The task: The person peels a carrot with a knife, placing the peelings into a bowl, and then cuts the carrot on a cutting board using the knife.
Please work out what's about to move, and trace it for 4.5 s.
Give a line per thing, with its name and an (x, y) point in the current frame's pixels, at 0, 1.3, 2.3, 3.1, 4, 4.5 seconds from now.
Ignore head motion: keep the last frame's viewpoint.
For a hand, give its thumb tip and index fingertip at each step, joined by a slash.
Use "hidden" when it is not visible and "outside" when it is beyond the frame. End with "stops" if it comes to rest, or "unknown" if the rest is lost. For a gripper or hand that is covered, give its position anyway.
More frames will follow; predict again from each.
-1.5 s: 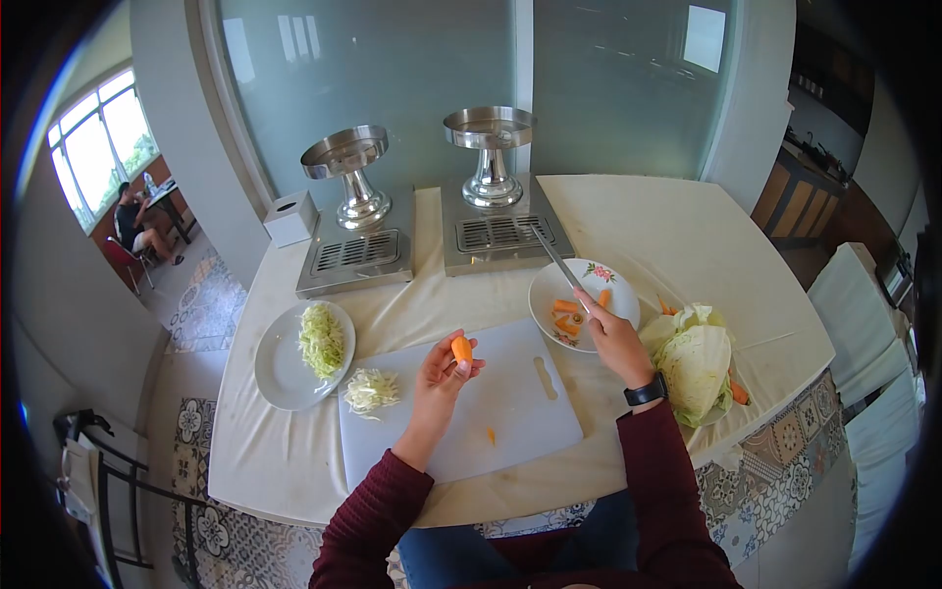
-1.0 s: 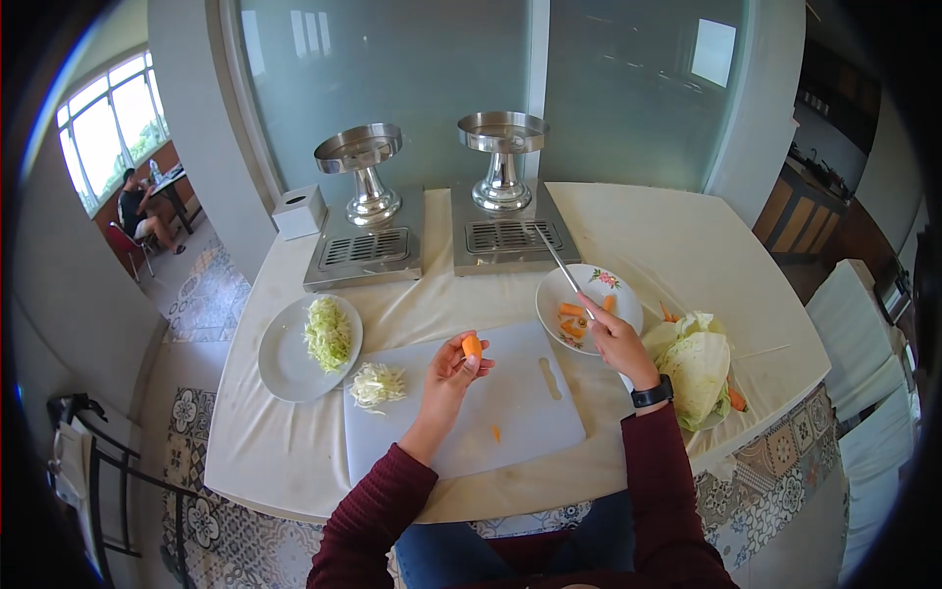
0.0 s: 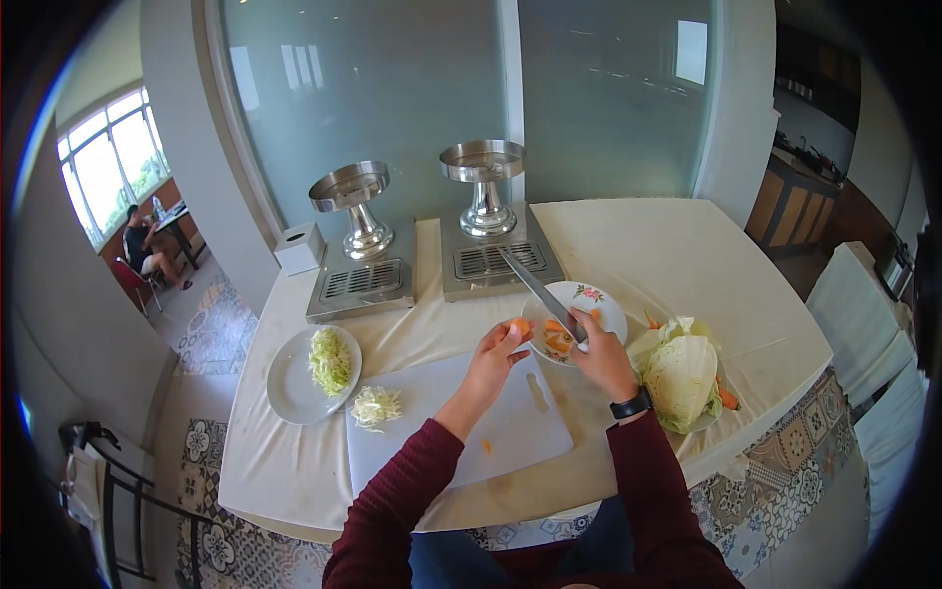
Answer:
short carrot chunk: (521, 327) (371, 353) (474, 365) (489, 359) (516, 392) (515, 388)
large knife with white handle: (549, 300) (478, 382) (550, 281) (479, 368) (550, 297) (572, 292)
left hand: (514, 324)/(528, 322) (378, 360)/(366, 341) (481, 385)/(472, 346) (496, 388)/(485, 352) (512, 411)/(511, 356) (512, 410)/(510, 355)
right hand: (571, 349)/(575, 310) (502, 445)/(502, 383) (560, 323)/(567, 287) (521, 390)/(510, 348) (539, 362)/(544, 315) (555, 345)/(566, 300)

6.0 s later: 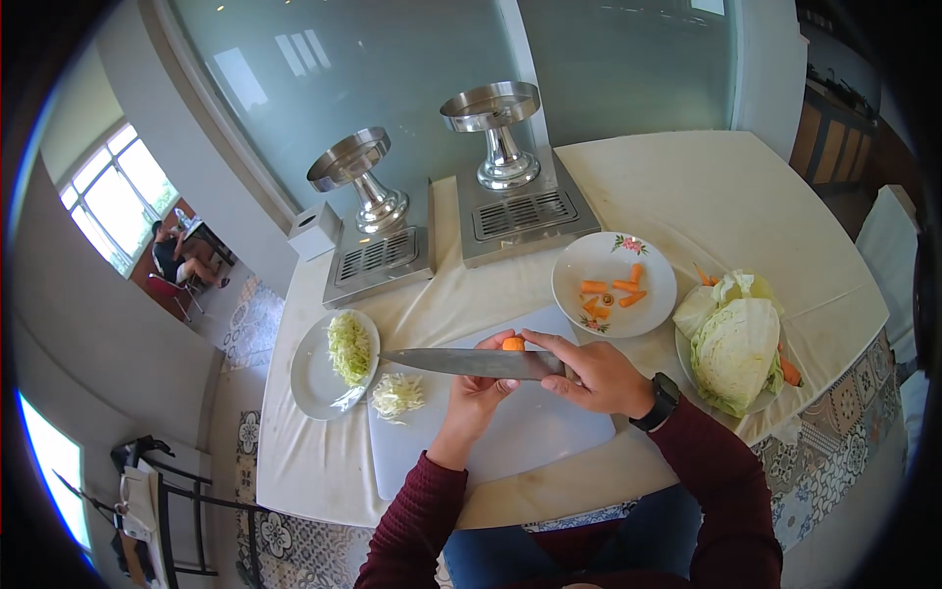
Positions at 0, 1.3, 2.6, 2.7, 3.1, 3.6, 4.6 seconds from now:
large knife with white handle: (493, 364) (478, 360) (567, 259) (567, 267) (554, 279) (486, 370) (475, 389)
left hand: (520, 379)/(507, 331) (521, 377)/(506, 332) (518, 374)/(502, 335) (516, 373)/(498, 337) (509, 370)/(497, 329) (503, 370)/(498, 329) (501, 366)/(502, 328)
right hand: (544, 386)/(529, 331) (539, 387)/(524, 331) (600, 304)/(582, 282) (598, 310)/(580, 290) (585, 322)/(585, 279) (544, 393)/(524, 349) (539, 407)/(513, 358)

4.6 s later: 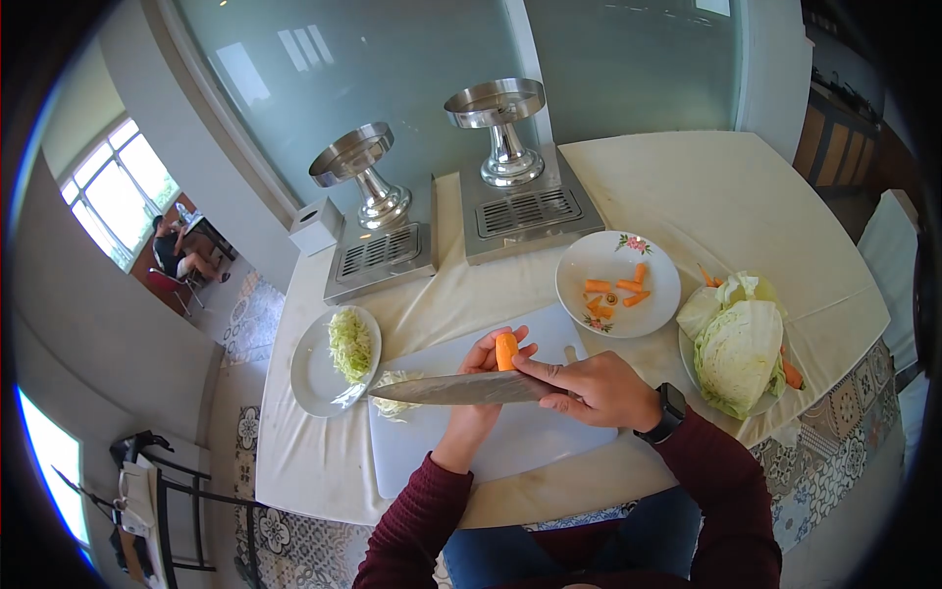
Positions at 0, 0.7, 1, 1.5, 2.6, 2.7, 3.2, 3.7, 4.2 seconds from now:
short carrot chunk: (506, 350) (507, 349) (509, 348) (510, 344) (525, 367) (525, 361) (520, 357) (520, 353) (522, 346)
large knife with white handle: (478, 389) (479, 382) (476, 372) (491, 369) (499, 333) (508, 317) (575, 272) (544, 290) (497, 364)
left hand: (505, 365)/(505, 327) (515, 373)/(508, 331) (522, 378)/(513, 336) (517, 373)/(508, 326) (530, 384)/(528, 340) (529, 380)/(524, 333) (521, 372)/(518, 330) (524, 375)/(516, 326) (528, 377)/(520, 331)
right hand: (542, 407)/(518, 357) (539, 401)/(516, 354) (540, 395)/(519, 351) (549, 391)/(528, 340) (557, 364)/(536, 327) (565, 350)/(546, 314) (608, 314)/(590, 301) (584, 331)/(577, 284) (551, 386)/(532, 338)

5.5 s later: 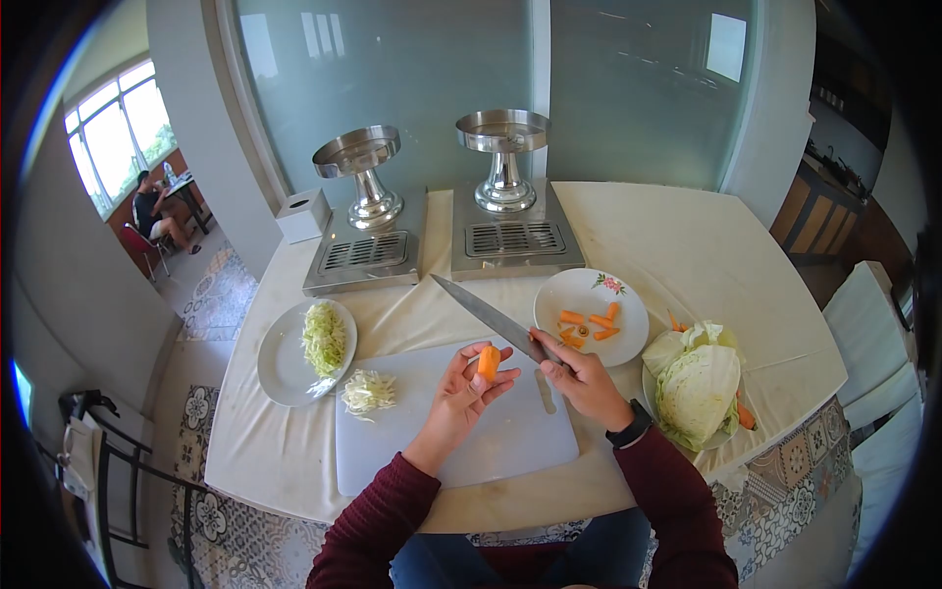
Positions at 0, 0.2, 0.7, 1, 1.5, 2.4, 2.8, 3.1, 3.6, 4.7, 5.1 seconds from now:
short carrot chunk: (487, 362) (481, 370) (490, 362) (490, 362) (490, 362) (492, 363) (492, 362) (492, 359) (489, 358) (495, 365) (574, 322)
large knife with white handle: (500, 322) (479, 351) (467, 392) (466, 389) (459, 385) (470, 386) (470, 386) (470, 380) (470, 375) (558, 296) (552, 294)
left hand: (482, 373)/(491, 343) (477, 371)/(485, 343) (492, 378)/(492, 347) (496, 383)/(491, 348) (497, 385)/(492, 350) (498, 385)/(495, 344) (496, 385)/(493, 347) (496, 385)/(495, 347) (493, 382)/(493, 350) (497, 379)/(498, 352) (570, 339)/(576, 294)
right hand: (541, 368)/(534, 330) (531, 388)/(519, 347) (519, 417)/(501, 373) (520, 415)/(501, 373) (516, 413)/(501, 367) (524, 409)/(505, 366) (521, 410)/(504, 368) (518, 407)/(503, 364) (520, 402)/(504, 362) (590, 341)/(570, 321) (584, 343)/(602, 289)

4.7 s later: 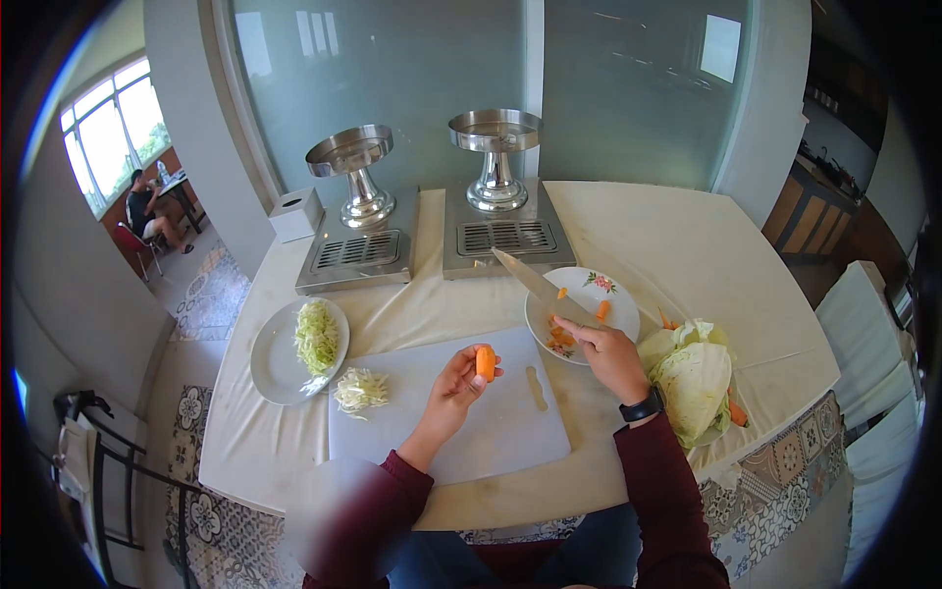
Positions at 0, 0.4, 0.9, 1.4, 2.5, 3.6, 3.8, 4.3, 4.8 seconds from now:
short carrot chunk: (486, 362) (564, 320) (567, 348) (514, 335) (491, 364) (486, 373) (482, 361) stops
large knife with white handle: (549, 294) (543, 292) (554, 300) (566, 288) (461, 379) (480, 348) (529, 294) (549, 306) (463, 386)
left hand: (488, 376)/(489, 349) (560, 337)/(567, 292) (562, 364)/(569, 326) (512, 343)/(517, 324) (498, 392)/(491, 348) (491, 387)/(483, 347) (492, 380)/(483, 340) stops
right hand: (581, 339)/(561, 318) (575, 341)/(592, 287) (578, 343)/(600, 286) (576, 324)/(595, 291) (513, 409)/(506, 350) (526, 383)/(517, 344) (553, 346)/(555, 315) (561, 346)/(565, 334) (515, 413)/(505, 364)

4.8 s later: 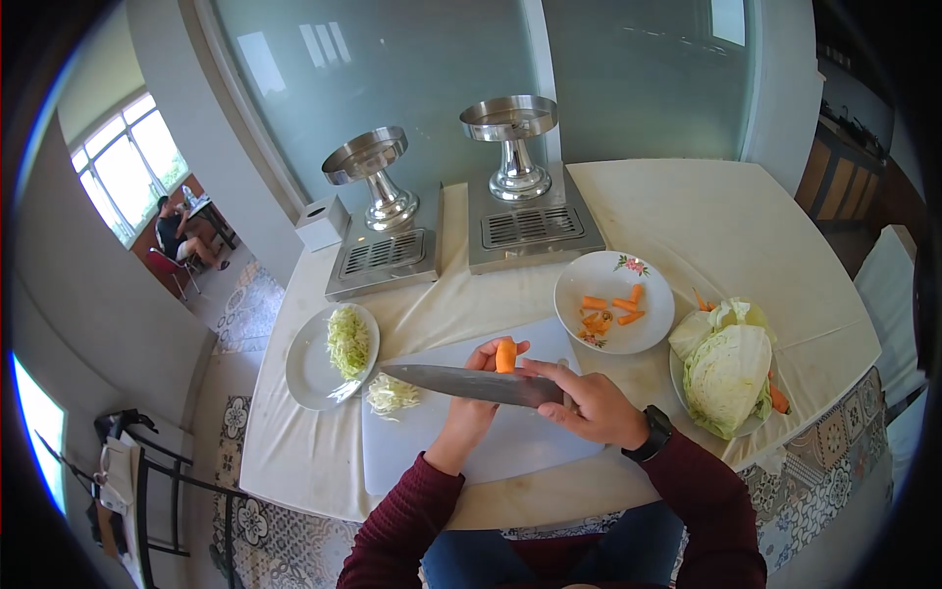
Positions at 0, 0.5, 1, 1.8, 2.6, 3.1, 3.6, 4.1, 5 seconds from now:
short carrot chunk: (505, 356) (506, 359) (518, 384) (507, 361) (511, 362) (514, 375) (511, 358) stops
large knife with white handle: (486, 386) (482, 390) (492, 353) (485, 390) (486, 386) (509, 339) (489, 382) (486, 380) (589, 280)
left hand: (509, 375)/(508, 339) (511, 378)/(506, 343) (523, 393)/(516, 352) (512, 376)/(509, 341) (517, 389)/(513, 348) (516, 395)/(514, 351) (520, 389)/(509, 338) (520, 391)/(513, 346) (518, 377)/(512, 337)
right hand: (540, 411)/(528, 360) (537, 416)/(519, 369) (540, 398)/(528, 352) (546, 412)/(524, 366) (544, 408)/(524, 364) (560, 379)/(545, 336) (549, 406)/(527, 361) (544, 403)/(526, 358) (612, 326)/(595, 299)

